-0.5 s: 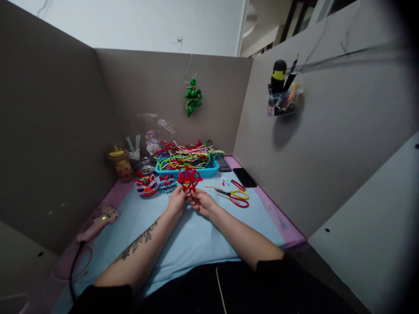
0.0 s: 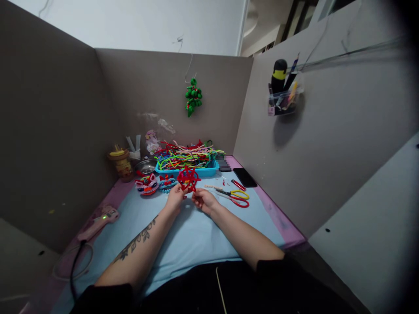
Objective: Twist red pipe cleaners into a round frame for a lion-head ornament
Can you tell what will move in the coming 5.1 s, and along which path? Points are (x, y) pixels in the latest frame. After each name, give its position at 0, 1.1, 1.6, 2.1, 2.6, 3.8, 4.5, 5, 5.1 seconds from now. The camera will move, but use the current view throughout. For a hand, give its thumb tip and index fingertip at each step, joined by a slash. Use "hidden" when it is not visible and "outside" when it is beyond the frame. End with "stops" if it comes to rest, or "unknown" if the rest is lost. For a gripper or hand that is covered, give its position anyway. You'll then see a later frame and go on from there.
red pipe cleaner frame: (189, 181) (193, 183) (190, 182) (187, 181) (191, 180) (191, 194) (196, 204) (191, 197) (191, 197)
left hand: (191, 186)/(188, 188) (192, 191)/(189, 190) (190, 187)/(186, 188) (193, 189)/(189, 188) (193, 189)/(189, 191) (190, 191)/(191, 191) (195, 196)/(196, 197) (190, 194)/(192, 192) (190, 194)/(192, 192)
right hand: (193, 193)/(195, 194) (194, 192)/(195, 190) (192, 193)/(194, 188) (194, 190)/(194, 190) (196, 187)/(199, 185) (202, 183)/(197, 186) (200, 187)/(199, 183) (194, 192)/(194, 193) (194, 193)/(193, 194)

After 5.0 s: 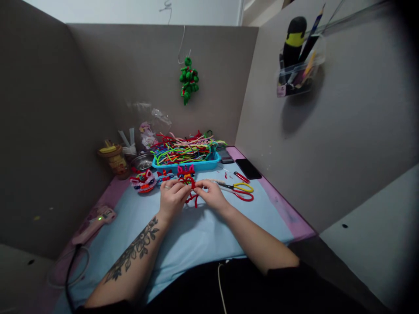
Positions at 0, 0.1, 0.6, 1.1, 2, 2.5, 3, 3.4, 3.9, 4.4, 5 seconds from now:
right hand: (194, 189)/(193, 189) (194, 190)/(193, 190) (194, 194)/(192, 196) (193, 194)/(191, 195) (197, 188)/(194, 189) (196, 189)/(195, 191) (192, 195)/(190, 196) (192, 196)/(190, 199) (191, 195)/(192, 196) (191, 196)/(192, 197) (192, 195)/(190, 191)

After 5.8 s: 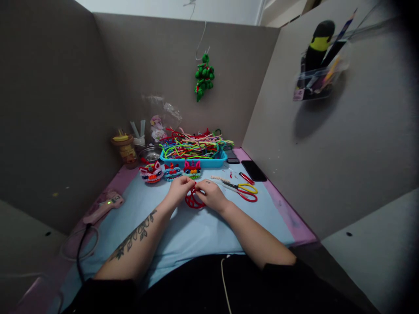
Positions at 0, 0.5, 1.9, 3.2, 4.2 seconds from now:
red pipe cleaner frame: (194, 197) (195, 197) (200, 187) (199, 192) (196, 195)
right hand: (197, 191)/(195, 193) (199, 193)/(196, 194) (203, 182)/(201, 184) (201, 182)/(200, 183) (199, 184)/(199, 185)

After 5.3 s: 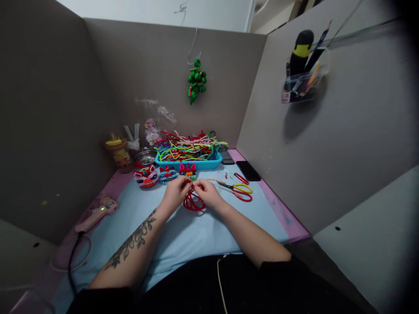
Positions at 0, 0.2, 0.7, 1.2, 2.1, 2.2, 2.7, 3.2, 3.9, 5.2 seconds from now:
red pipe cleaner frame: (193, 199) (193, 198) (197, 197) (199, 193) (196, 191) (196, 191) (203, 173) (191, 172) (194, 174) (194, 179)
left hand: (190, 184)/(192, 185) (192, 185)/(193, 186) (198, 191)/(201, 193) (200, 194)/(203, 195) (192, 187)/(194, 190) (192, 187)/(194, 191) (186, 177)/(188, 182) (188, 179)/(185, 180) (187, 180)/(183, 179) (187, 181)/(188, 174)
right hand: (195, 187)/(196, 190) (196, 188)/(196, 190) (197, 184)/(200, 187) (199, 183)/(202, 184) (196, 188)/(195, 186) (196, 187)/(195, 188) (206, 181)/(202, 180) (207, 182)/(209, 174) (203, 180)/(205, 170) (204, 180)/(207, 172)

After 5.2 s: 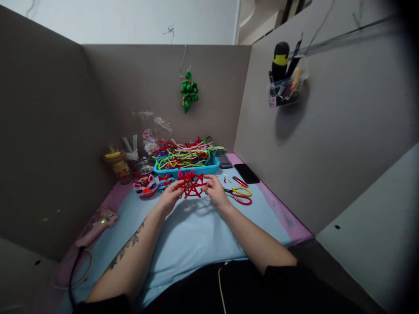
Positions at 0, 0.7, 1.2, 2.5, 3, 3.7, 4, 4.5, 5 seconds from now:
red pipe cleaner frame: (192, 186) (192, 188) (191, 192) (192, 202) (193, 201) (194, 200) (193, 201) (194, 199) (191, 195)
left hand: (186, 189)/(186, 181) (185, 188)/(185, 186) (184, 189)/(185, 189) (188, 193)/(187, 195) (188, 193)/(188, 195) (188, 193)/(189, 194) (189, 191)/(190, 184) (191, 193)/(191, 189) (189, 189)/(186, 183)
right hand: (202, 187)/(205, 178) (206, 184)/(203, 180) (200, 189)/(202, 188) (198, 199)/(200, 193) (199, 193)/(200, 189) (202, 185)/(201, 183) (196, 192)/(194, 191) (195, 194)/(195, 195) (192, 193)/(194, 192)

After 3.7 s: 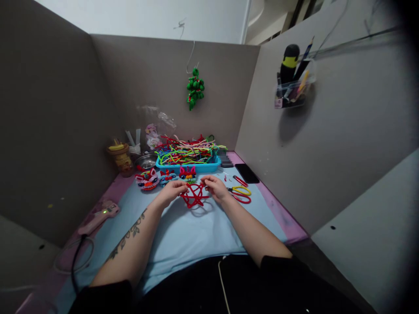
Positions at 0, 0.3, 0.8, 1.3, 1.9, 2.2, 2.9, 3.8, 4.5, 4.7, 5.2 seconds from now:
red pipe cleaner frame: (194, 195) (194, 196) (195, 195) (193, 190) (192, 185) (192, 185) (193, 184) (197, 187) (193, 184) stops
left hand: (189, 188)/(190, 189) (191, 187)/(192, 180) (193, 189)/(193, 185) (191, 184)/(188, 178) (191, 184)/(187, 178) (190, 183)/(186, 179) (184, 180)/(182, 174) (189, 192)/(190, 182) (186, 185)/(183, 183) (186, 184)/(182, 183) (185, 184)/(185, 178)
right hand: (204, 181)/(202, 180) (198, 187)/(196, 187) (196, 189)/(197, 190) (194, 189)/(195, 187) (195, 188)/(193, 191) (194, 189)/(192, 191) (205, 177)/(203, 169) (203, 183)/(203, 180) (207, 184)/(206, 178) (205, 184)/(203, 178) (205, 182)/(202, 184)

